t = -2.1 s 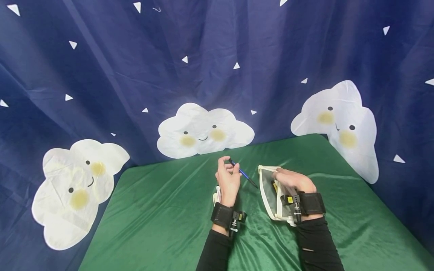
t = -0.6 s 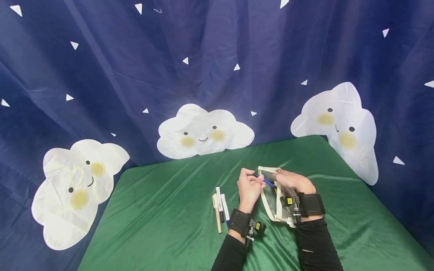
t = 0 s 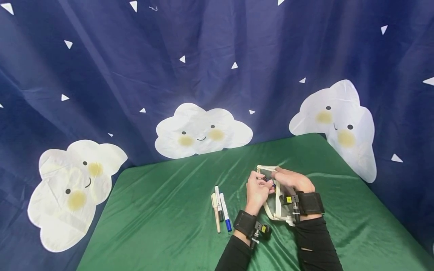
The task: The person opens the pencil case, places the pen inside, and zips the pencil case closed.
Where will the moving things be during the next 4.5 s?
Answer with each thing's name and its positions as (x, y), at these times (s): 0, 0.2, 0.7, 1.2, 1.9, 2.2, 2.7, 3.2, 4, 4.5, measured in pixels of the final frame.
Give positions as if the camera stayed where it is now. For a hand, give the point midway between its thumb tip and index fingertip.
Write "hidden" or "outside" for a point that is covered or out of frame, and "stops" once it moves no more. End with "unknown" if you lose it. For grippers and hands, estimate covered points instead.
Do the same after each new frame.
left hand: (270, 180) (272, 182) (273, 186) (276, 190) (278, 192) (278, 195) (278, 189) (267, 187) (230, 192) (224, 193)

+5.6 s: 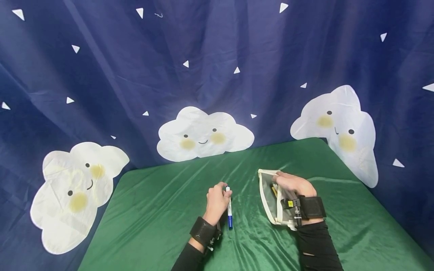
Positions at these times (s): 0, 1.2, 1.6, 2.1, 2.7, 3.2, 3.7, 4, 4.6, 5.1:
white marker with blue cap: (229, 209) (240, 188) (247, 187) (255, 186) (261, 186) (268, 185) (271, 185) (273, 185) hidden hidden
left hand: (229, 188) (233, 174) (237, 174) (243, 175) (251, 177) (259, 179) (265, 180) (266, 180) (273, 184) (277, 187)

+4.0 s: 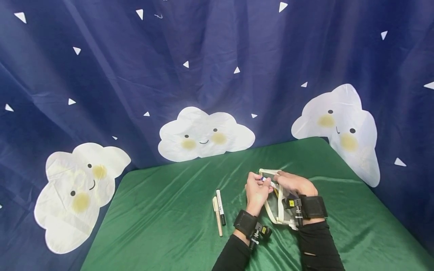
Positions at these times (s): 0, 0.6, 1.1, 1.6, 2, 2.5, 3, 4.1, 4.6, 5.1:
left hand: (267, 180) (273, 184) (278, 186) (279, 186) (279, 188) (278, 192) (281, 192) (260, 185) (237, 180) (219, 176)

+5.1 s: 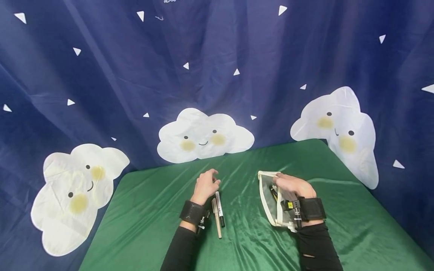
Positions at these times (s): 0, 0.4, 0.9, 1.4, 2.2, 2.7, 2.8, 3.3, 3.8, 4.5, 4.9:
white marker with black cap: (220, 209) (220, 209) (221, 210) (221, 207) (227, 192) (229, 189) (229, 188) (228, 185) (232, 182) (237, 180) (240, 181)
left hand: (219, 177) (217, 182) (219, 191) (218, 193) (224, 175) (224, 171) (223, 171) (223, 168) (225, 167) (230, 169) (232, 171)

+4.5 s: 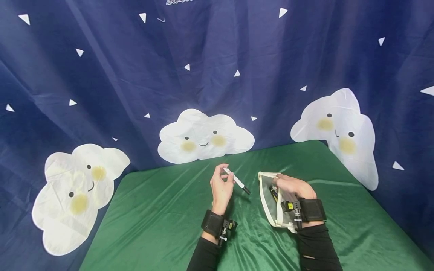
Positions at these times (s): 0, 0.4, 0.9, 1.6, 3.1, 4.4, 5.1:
white marker with black cap: (237, 181) (241, 181) (248, 184) (259, 183) (272, 186) (274, 189) (275, 186)
left hand: (231, 170) (232, 171) (238, 173) (249, 175) (264, 182) (271, 185) (276, 186)

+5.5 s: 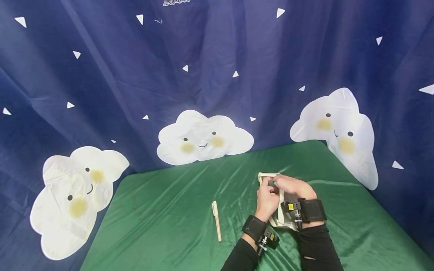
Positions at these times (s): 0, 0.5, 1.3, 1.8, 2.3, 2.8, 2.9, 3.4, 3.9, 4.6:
left hand: (279, 188) (282, 186) (280, 195) (281, 196) (279, 197) (279, 193) (279, 192) (266, 191) (248, 189) (223, 189)

